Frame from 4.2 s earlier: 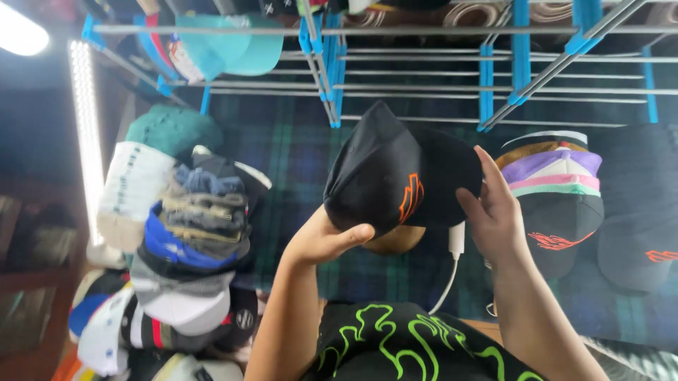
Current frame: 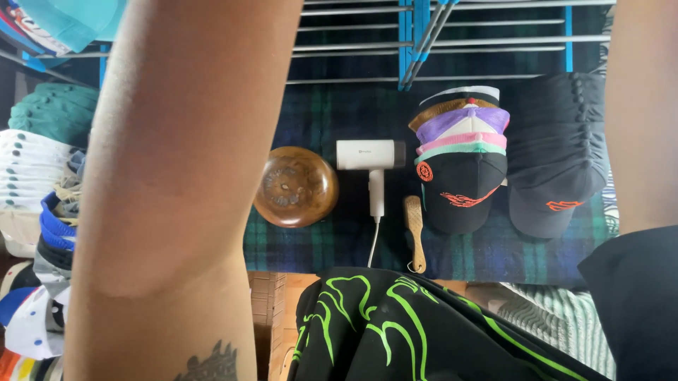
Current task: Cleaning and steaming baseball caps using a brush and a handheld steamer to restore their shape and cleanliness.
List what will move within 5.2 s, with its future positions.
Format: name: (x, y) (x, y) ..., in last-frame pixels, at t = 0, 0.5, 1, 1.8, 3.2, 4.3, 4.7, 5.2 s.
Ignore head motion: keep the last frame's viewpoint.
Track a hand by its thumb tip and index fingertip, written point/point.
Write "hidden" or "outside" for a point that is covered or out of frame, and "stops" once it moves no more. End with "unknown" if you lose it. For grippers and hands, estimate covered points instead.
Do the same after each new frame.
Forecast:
black cap with orange flame embroidery: (462, 190) (462, 190) (462, 190) (462, 190) (490, 204) (334, 278) (326, 284) (290, 233)

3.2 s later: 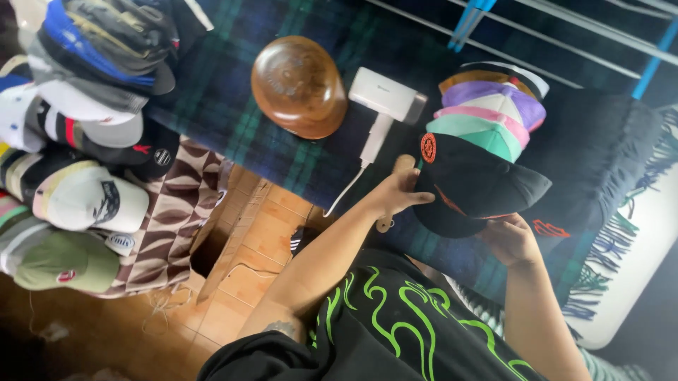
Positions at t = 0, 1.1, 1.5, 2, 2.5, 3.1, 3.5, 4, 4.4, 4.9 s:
black cap with orange flame embroidery: (477, 185) (295, 184) (285, 187) (271, 115) (264, 94) (249, 84) (218, 122) (150, 126) (122, 110) (193, 110)
left hand: (443, 197)/(435, 181) (246, 160)/(253, 150) (237, 158)/(244, 148) (218, 108)/(231, 99) (228, 87)/(234, 78) (214, 72)/(226, 71) (146, 80)/(182, 73) (126, 118)/(131, 108) (163, 157)/(144, 109) (178, 145)/(167, 129)
right hand: (488, 225)/(490, 210) (368, 185)/(352, 174) (354, 168)/(343, 166) (337, 71)/(344, 89) (287, 77)/(261, 35) (261, 59)/(232, 10) (231, 97)/(212, 79) (158, 145)/(165, 151) (172, 172)/(164, 174) (212, 120)/(209, 102)

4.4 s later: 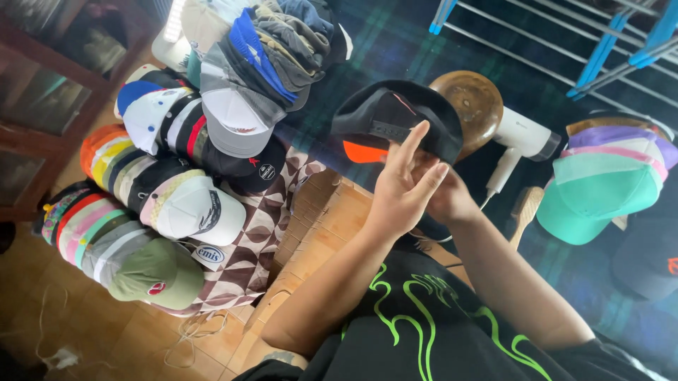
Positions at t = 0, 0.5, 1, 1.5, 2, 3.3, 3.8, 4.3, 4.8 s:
black cap with orange flame embroidery: (394, 122) (478, 127) (515, 121) (530, 106) (529, 102) (499, 115) (501, 112) (503, 106) (504, 112)
left hand: (443, 167)/(423, 122) (452, 158)/(460, 142) (505, 145)/(516, 130) (511, 138)/(511, 126) (508, 136)/(505, 127) (493, 150)/(498, 140) (499, 149)/(505, 140) (496, 146)/(497, 137) (494, 159)/(492, 148)
right hand: (403, 184)/(394, 185) (478, 138)/(469, 121) (517, 128)/(509, 129) (524, 112)/(516, 127) (515, 107)/(510, 111) (512, 130)/(505, 125) (509, 125)/(505, 123) (503, 124)/(503, 107) (515, 122)/(514, 110)

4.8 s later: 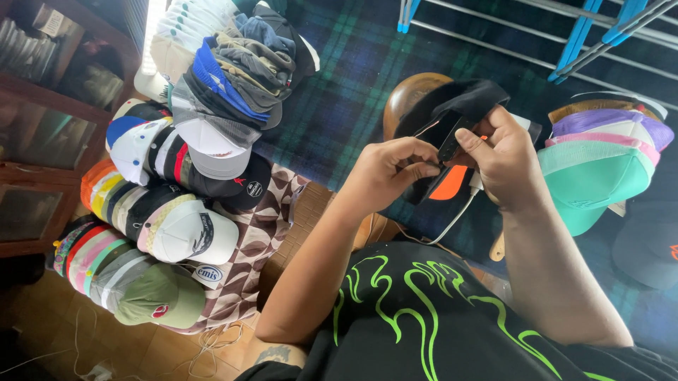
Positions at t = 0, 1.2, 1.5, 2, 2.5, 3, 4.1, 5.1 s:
black cap with orange flame embroidery: (445, 122) (447, 119) (457, 133) (490, 108) (436, 121) (430, 126) (421, 128) (422, 124)
left hand: (437, 172)/(433, 161) (445, 163)/(433, 156) (466, 168)/(463, 158) (427, 83)/(447, 95) (415, 127)/(388, 108) (395, 129)/(387, 106) (378, 138)/(376, 135) (408, 169)/(365, 157)
right hand: (461, 129)/(461, 116) (457, 146)/(466, 124) (502, 161)/(469, 182) (523, 135)/(510, 126) (460, 171)/(460, 164) (428, 194)/(428, 195) (432, 93)/(438, 77) (461, 78)/(444, 73)

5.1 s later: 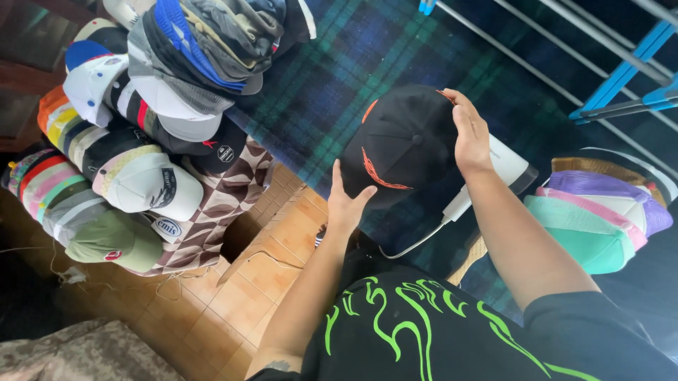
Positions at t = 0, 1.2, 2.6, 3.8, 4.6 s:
left hand: (375, 187)/(336, 159) (410, 142)/(382, 101) (124, 270)/(121, 261) (71, 258)/(68, 238) (88, 251)/(86, 234)
right hand: (456, 106)/(441, 92) (417, 108)/(405, 89) (208, 291)/(208, 282) (223, 294)/(227, 298) (91, 257)/(67, 240)

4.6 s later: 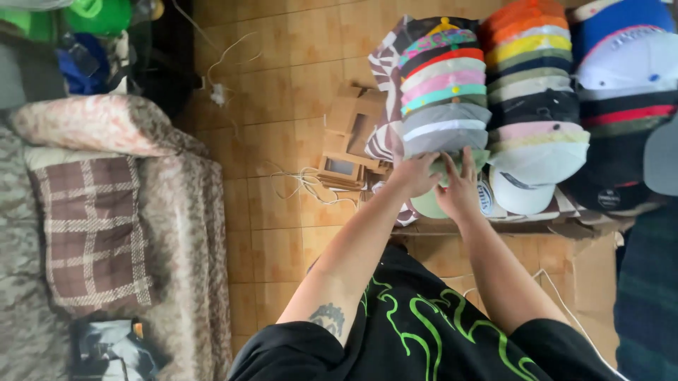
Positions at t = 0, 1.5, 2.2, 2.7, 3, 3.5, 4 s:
bunch of olive green and grey caps: (445, 171) (440, 180) (444, 181) (447, 184) (448, 193) (448, 193) (433, 196)
left hand: (441, 176)/(438, 155) (425, 154)/(436, 136) (454, 159)/(454, 121) (466, 159)/(456, 134) (453, 185)/(457, 157) (458, 181)/(464, 181) (430, 175)/(437, 182)
right hand: (434, 182)/(443, 154) (453, 206)/(459, 224) (453, 206)/(458, 210) (458, 201)/(461, 207) (462, 213)/(465, 215) (457, 218)/(455, 210) (451, 226)/(450, 215)

